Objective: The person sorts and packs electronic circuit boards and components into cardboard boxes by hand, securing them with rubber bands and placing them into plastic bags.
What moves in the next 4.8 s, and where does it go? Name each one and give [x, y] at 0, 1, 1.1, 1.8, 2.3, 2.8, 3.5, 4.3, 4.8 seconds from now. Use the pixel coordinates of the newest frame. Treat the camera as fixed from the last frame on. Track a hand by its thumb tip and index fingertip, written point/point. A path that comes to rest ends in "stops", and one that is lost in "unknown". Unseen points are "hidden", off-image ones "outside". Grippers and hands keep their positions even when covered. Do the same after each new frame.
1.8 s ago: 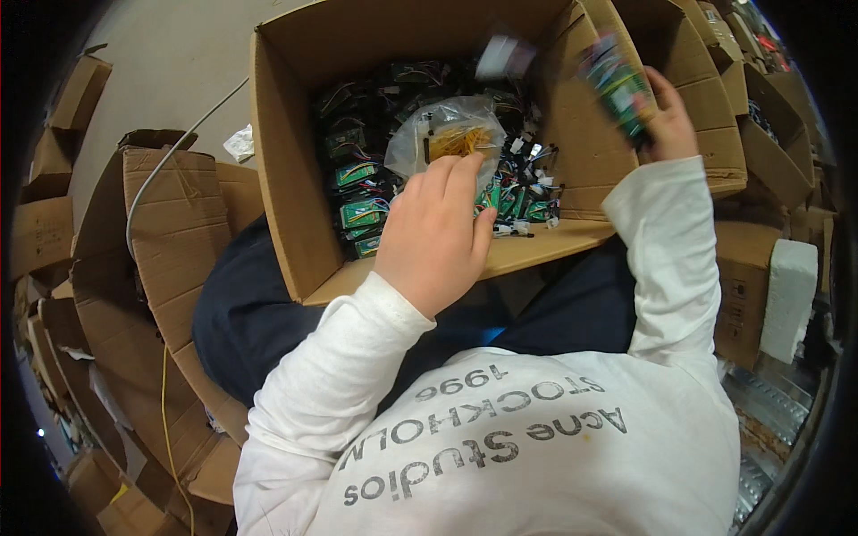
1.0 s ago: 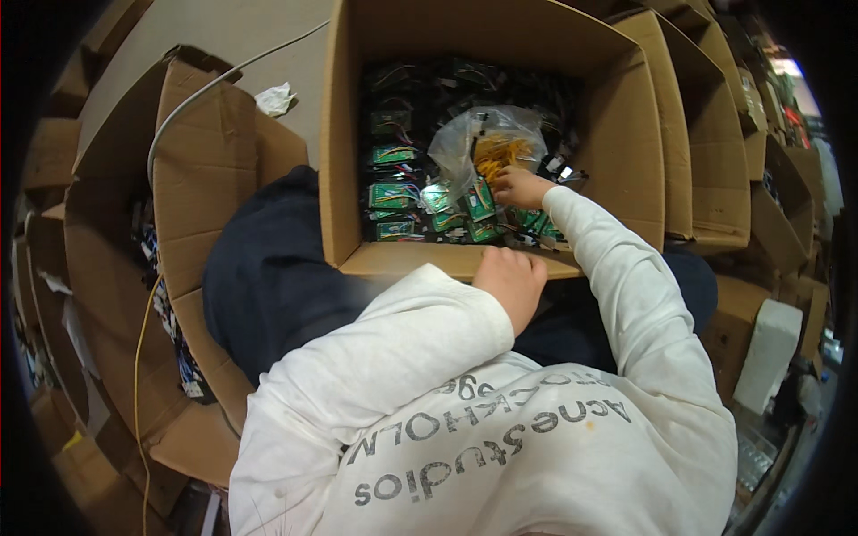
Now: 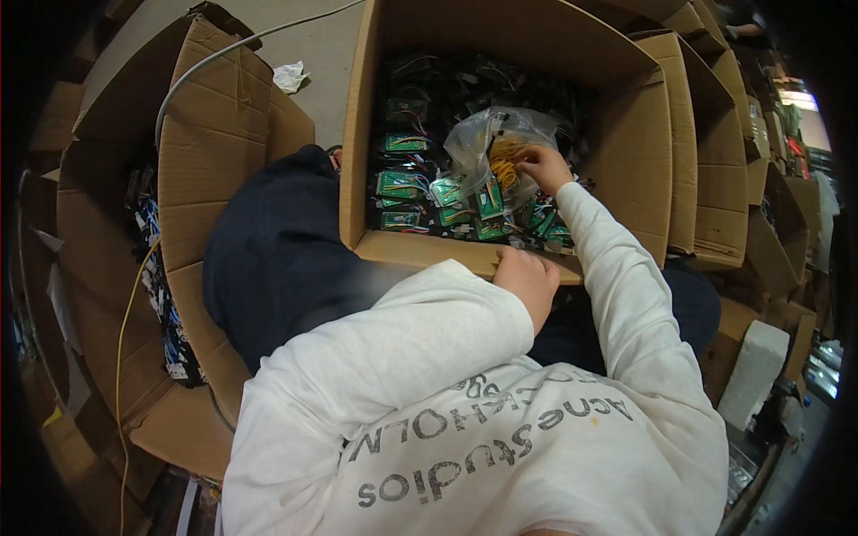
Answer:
black display module with green circuit board and wires: hidden hidden hidden hidden [610, 238] [562, 134] [511, 43] [632, 189] [626, 184]
silver-rimmed display module with green circuit board and wires: [489, 198] [510, 224] [520, 224] [524, 237] [616, 244] [619, 263] [662, 221] [655, 198] [651, 203]
yellow rubber band: hidden hidden hidden hidden hidden hidden [719, 222] [696, 219] hidden
left hand: [534, 291]/[540, 267] [533, 292]/[536, 268] [533, 292]/[537, 269] [534, 292]/[538, 267] [550, 287]/[543, 265] [581, 165]/[580, 175] [522, 83]/[539, 93] [624, 224]/[620, 236] [613, 218]/[612, 224]
right hand: [523, 164]/[518, 158] [517, 216]/[513, 210] [527, 216]/[523, 212] [508, 230]/[519, 230] [599, 225]/[605, 221] [627, 278]/[617, 241] [666, 244]/[673, 222] [644, 232]/[665, 195] [647, 237]/[683, 181]

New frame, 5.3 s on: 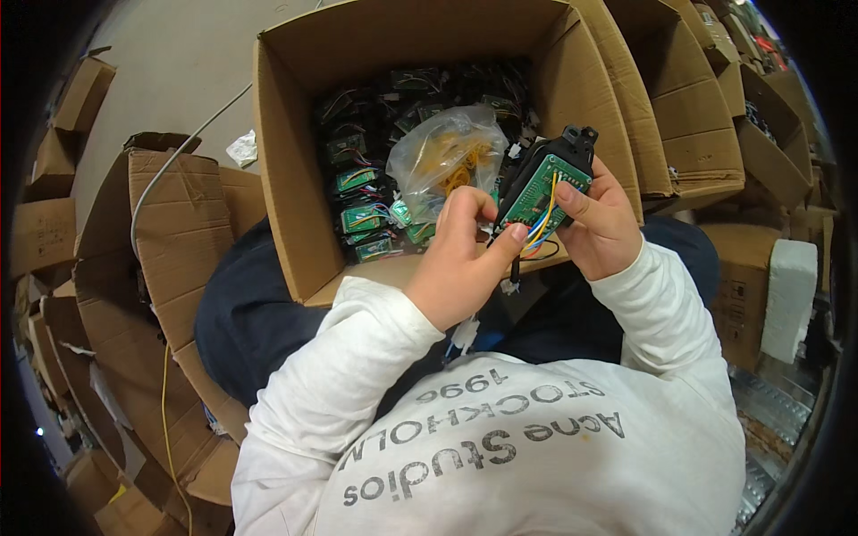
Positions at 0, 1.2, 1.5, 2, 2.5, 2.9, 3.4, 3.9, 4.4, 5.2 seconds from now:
black display module with green circuit board and wires: [547, 196] [541, 198] [518, 278] [547, 184] [528, 262] [534, 252] [690, 110] [622, 137] hidden hidden
silver-rimmed display module with green circuit board and wires: [534, 167] [548, 174] [549, 169] [552, 157] [528, 242] [530, 236] [694, 116] [626, 141] hidden hidden
yellow rubber band: hidden [600, 165] [539, 244] [548, 217] [528, 254] [528, 249] [690, 110] [622, 137] hidden hidden
left hand: [518, 230]/[498, 214] [515, 213]/[523, 235] [523, 295]/[504, 285] [517, 219]/[540, 232] [519, 277]/[499, 271] [517, 265]/[491, 260] [513, 252]/[506, 234] [506, 313]/[499, 298] [495, 312]/[495, 300] [496, 301]/[497, 292]
right hand: [566, 186]/[548, 154] [594, 205]/[614, 88] [533, 293]/[540, 132] [680, 160]/[638, 79] [542, 275]/[526, 150] [551, 266]/[522, 149] [698, 114]/[712, 96] [628, 130]/[641, 101] [537, 172]/[533, 144] [534, 176]/[530, 175]

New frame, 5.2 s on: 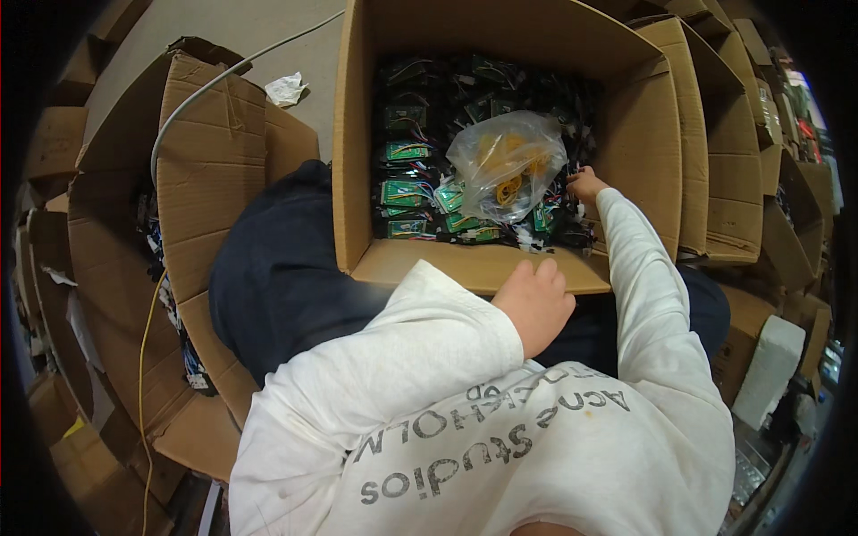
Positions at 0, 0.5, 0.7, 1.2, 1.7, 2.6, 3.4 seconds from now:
right hand: [575, 196]/[571, 194] [665, 110]/[672, 95] [629, 121]/[638, 112] [553, 136]/[567, 101] [549, 149]/[555, 133] [679, 121]/[713, 135] [520, 193]/[517, 190]

